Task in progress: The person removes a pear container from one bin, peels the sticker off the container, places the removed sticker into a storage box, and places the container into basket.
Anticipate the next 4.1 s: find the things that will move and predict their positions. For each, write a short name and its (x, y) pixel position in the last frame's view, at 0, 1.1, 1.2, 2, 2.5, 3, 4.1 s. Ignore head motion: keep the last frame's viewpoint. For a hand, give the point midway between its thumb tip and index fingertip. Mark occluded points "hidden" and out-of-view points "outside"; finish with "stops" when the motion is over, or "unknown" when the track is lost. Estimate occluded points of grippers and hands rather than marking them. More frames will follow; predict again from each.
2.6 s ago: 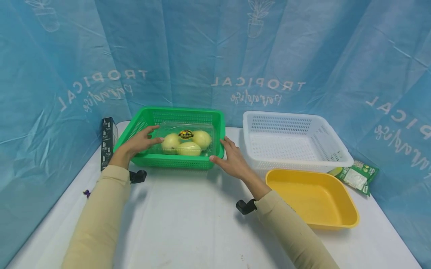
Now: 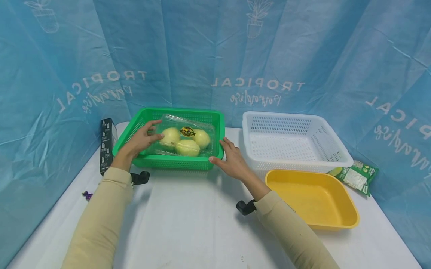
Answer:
clear plastic container of pears: (185, 137) (186, 135) (186, 135) (184, 133) (180, 128) (178, 126) (176, 146)
black and gold sticker: (188, 132) (191, 129) (191, 129) (189, 127) (184, 120) (183, 118) (178, 136)
left hand: (158, 127) (163, 122) (163, 122) (159, 120) (151, 115) (146, 113) (133, 136)

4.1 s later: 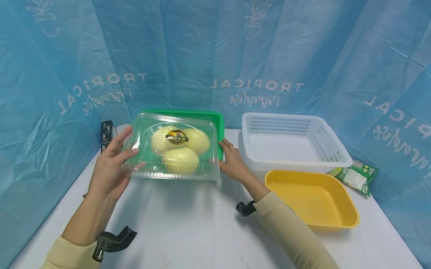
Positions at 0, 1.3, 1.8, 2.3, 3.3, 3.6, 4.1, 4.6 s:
clear plastic container of pears: (174, 146) (175, 196) (181, 205) (187, 209) (195, 209) stops
black and gold sticker: (176, 137) (181, 185) (186, 194) (190, 198) (196, 198) stops
left hand: (133, 137) (133, 185) (142, 193) (148, 199) (158, 202) (160, 203) (162, 203) (164, 201)

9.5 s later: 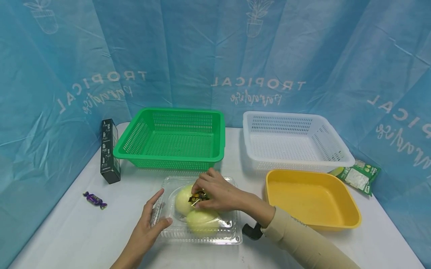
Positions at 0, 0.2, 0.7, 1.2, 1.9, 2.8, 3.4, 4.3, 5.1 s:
black and gold sticker: (199, 198) (199, 198) (198, 197) (199, 197) (199, 198) (223, 186) (246, 183) (282, 185) (303, 187)
right hand: (191, 201) (190, 201) (192, 201) (193, 202) (195, 199) (216, 189) (240, 185) (276, 186) (296, 187)

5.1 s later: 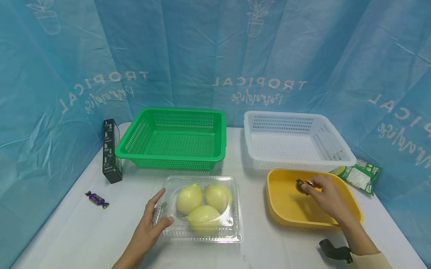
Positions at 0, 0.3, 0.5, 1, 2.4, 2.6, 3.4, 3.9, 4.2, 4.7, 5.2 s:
black and gold sticker: (304, 186) (305, 188) (306, 189) (304, 194) (302, 197) stops
right hand: (297, 187) (300, 188) (300, 190) (299, 194) (297, 192) (296, 189) (306, 180) (317, 168) (323, 160) (329, 152) (331, 149)

